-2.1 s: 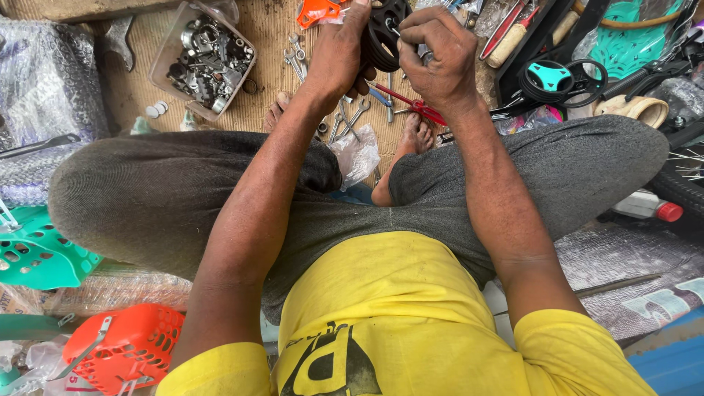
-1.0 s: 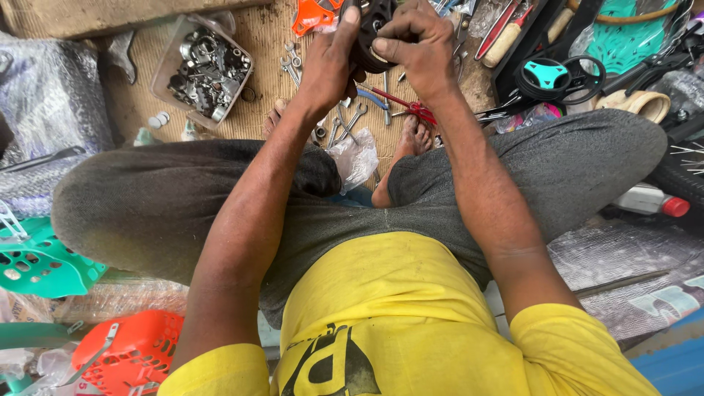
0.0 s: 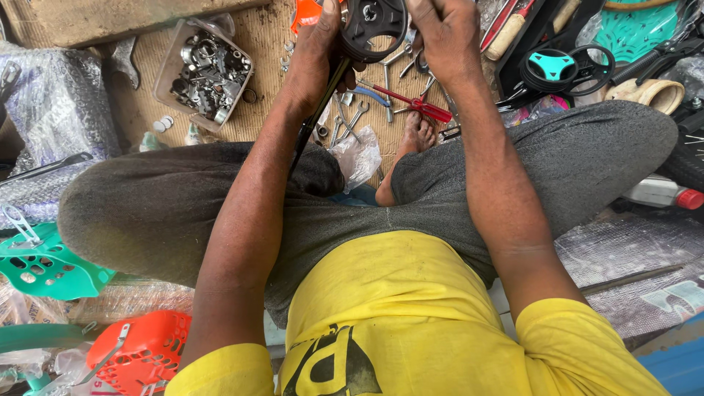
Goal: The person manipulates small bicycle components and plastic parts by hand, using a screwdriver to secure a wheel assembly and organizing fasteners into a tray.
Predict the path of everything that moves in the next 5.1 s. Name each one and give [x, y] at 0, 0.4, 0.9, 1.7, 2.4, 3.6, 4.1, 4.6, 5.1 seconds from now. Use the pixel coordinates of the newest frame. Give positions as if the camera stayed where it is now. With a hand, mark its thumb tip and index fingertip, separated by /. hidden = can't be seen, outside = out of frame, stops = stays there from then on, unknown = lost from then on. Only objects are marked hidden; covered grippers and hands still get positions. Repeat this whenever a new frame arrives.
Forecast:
black training wheel with bracket: [372, 24] [352, 24] [347, 24] [359, 23] [360, 25] [458, 134] [470, 138] [476, 138] [483, 138]
red-handled screwdriver: [416, 105] [416, 105] [404, 95] [422, 47] [400, 64] [496, 184] [496, 176] [514, 184] [496, 192]
left hand: [326, 11]/[358, 51] [346, 35]/[340, 28] [338, 17]/[333, 24] [351, 26]/[347, 12] [355, 30]/[343, 13] [452, 147]/[444, 122] [466, 154]/[456, 124] [469, 157]/[452, 121] [476, 160]/[458, 133]
right hand: [409, 2]/[413, 28] [385, 17]/[384, 5] [401, 78]/[395, 66] [430, 66]/[422, 36] [400, 83]/[403, 52] [507, 205]/[512, 180] [502, 199]/[514, 172] [523, 202]/[526, 173] [497, 211]/[501, 184]

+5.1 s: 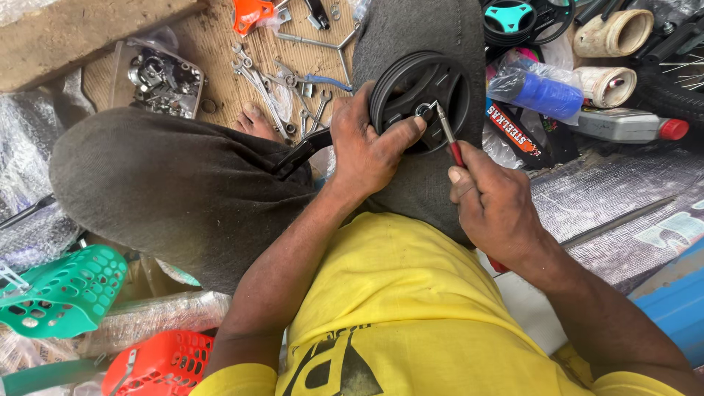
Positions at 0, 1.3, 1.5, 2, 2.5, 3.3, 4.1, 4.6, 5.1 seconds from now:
black training wheel with bracket: [420, 103] [410, 100] [403, 99] [400, 95] [394, 101] hidden hidden outside outside
red-handled screwdriver: [456, 155] [470, 109] [461, 86] [457, 78] [485, 136] [414, 15] [339, 113] stops
orange plastic hub cap: [251, 13] [251, 13] [251, 13] [251, 13] [251, 13] [251, 13] outside outside outside
left hand: [417, 127]/[397, 103] [406, 118]/[392, 98] [397, 115]/[387, 90] [394, 113]/[381, 88] [389, 120]/[372, 93] [196, 40]/[181, 6] unknown
right hand: [451, 173]/[450, 146] [485, 133]/[472, 113] [483, 109]/[483, 84] [530, 78]/[496, 48] [480, 148]/[479, 120] [413, 63]/[409, 43] [246, 22]/[223, 1] outside outside

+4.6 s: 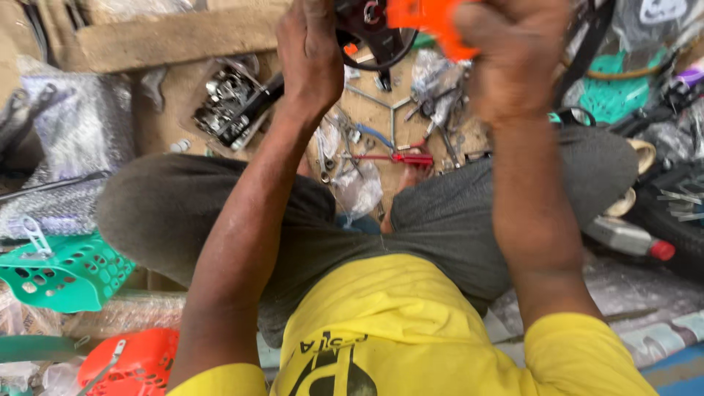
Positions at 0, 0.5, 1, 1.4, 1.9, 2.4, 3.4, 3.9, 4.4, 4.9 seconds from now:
black training wheel with bracket: [374, 24] [383, 46] [387, 49] [402, 59] [404, 61] [396, 58] [402, 80] [398, 75] [398, 87] [378, 86]
orange plastic hub cap: [431, 18] [397, 47] [403, 54] [421, 70] [419, 64] [412, 60] [419, 96] [409, 85] [409, 106] [397, 118]
left hand: outside/[339, 11] [343, 18]/[356, 28] [371, 30]/[366, 32] [399, 57]/[379, 30] [387, 48]/[376, 38] [384, 42]/[368, 34] [395, 93]/[374, 51] [404, 99]/[371, 34] [406, 111]/[379, 66] [388, 99]/[366, 76]
right hand: [467, 16]/[476, 8] [422, 31]/[445, 62] [416, 33]/[423, 37] [448, 42]/[451, 38] [465, 36]/[455, 30] [454, 30]/[450, 30] [456, 65]/[433, 22] [451, 45]/[427, 16] [426, 84]/[415, 34] [379, 105]/[369, 54]

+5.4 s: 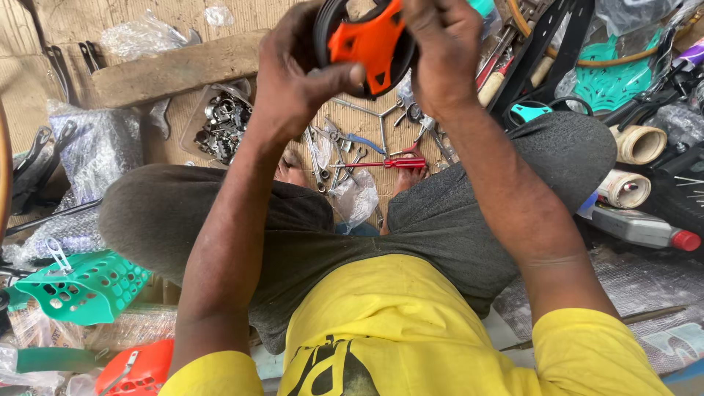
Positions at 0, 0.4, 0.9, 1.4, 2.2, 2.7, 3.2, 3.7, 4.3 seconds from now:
black training wheel with bracket: [365, 44] [362, 77] [352, 46] [352, 49] [346, 44] [337, 40] [333, 39] [333, 41] [343, 68]
orange plastic hub cap: [370, 46] [373, 90] [368, 48] [367, 51] [364, 42] [358, 47] [355, 38] [355, 36] [345, 84]
left hand: [364, 77]/[343, 26] [372, 88]/[359, 45] [369, 66]/[344, 32] [362, 61]/[345, 33] [364, 59]/[341, 27] [378, 78]/[347, 27] [379, 68]/[348, 25] [366, 54]/[344, 25] [379, 94]/[342, 57]
right hand: [399, 18]/[385, 15] [384, 59]/[373, 24] [369, 61]/[384, 44] [362, 64]/[366, 46] [364, 53]/[370, 38] [371, 42]/[365, 35] [369, 30]/[366, 27] [377, 23]/[385, 28] [348, 82]/[340, 42]

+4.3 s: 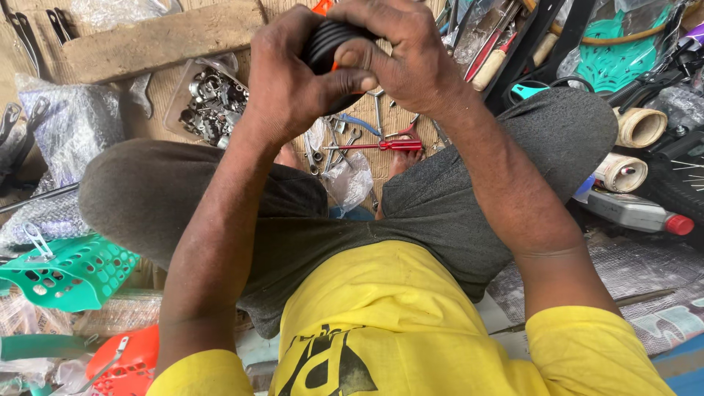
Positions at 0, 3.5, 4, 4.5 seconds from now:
left hand: [371, 78]/[332, 37] [310, 23]/[311, 23] [318, 22]/[308, 4] [328, 29]/[316, 16]

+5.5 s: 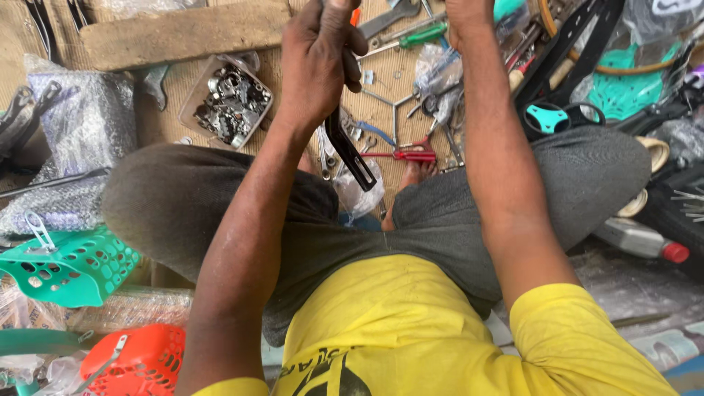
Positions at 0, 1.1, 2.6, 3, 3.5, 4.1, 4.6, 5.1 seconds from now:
black metal wheel bracket: [339, 132] [368, 76] [343, 149] [351, 135] [328, 138] [331, 139] [367, 96] [371, 98]
black plastic training wheel: hidden outside [354, 43] [387, 26] [378, 19] [382, 23] [398, 32] [397, 37]
left hand: outside/[364, 9] [394, 57]/[378, 50] [382, 46]/[379, 46] [331, 17]/[385, 35] [326, 10]/[373, 39] [332, 7]/[379, 48] [373, 30]/[384, 72] [383, 37]/[381, 76]
right hand: [434, 2]/outside outside [407, 75]/[400, 66] [402, 81]/[402, 75] [402, 84]/[405, 78] [403, 80]/[402, 74] [418, 42]/[425, 40] [418, 53]/[414, 43]

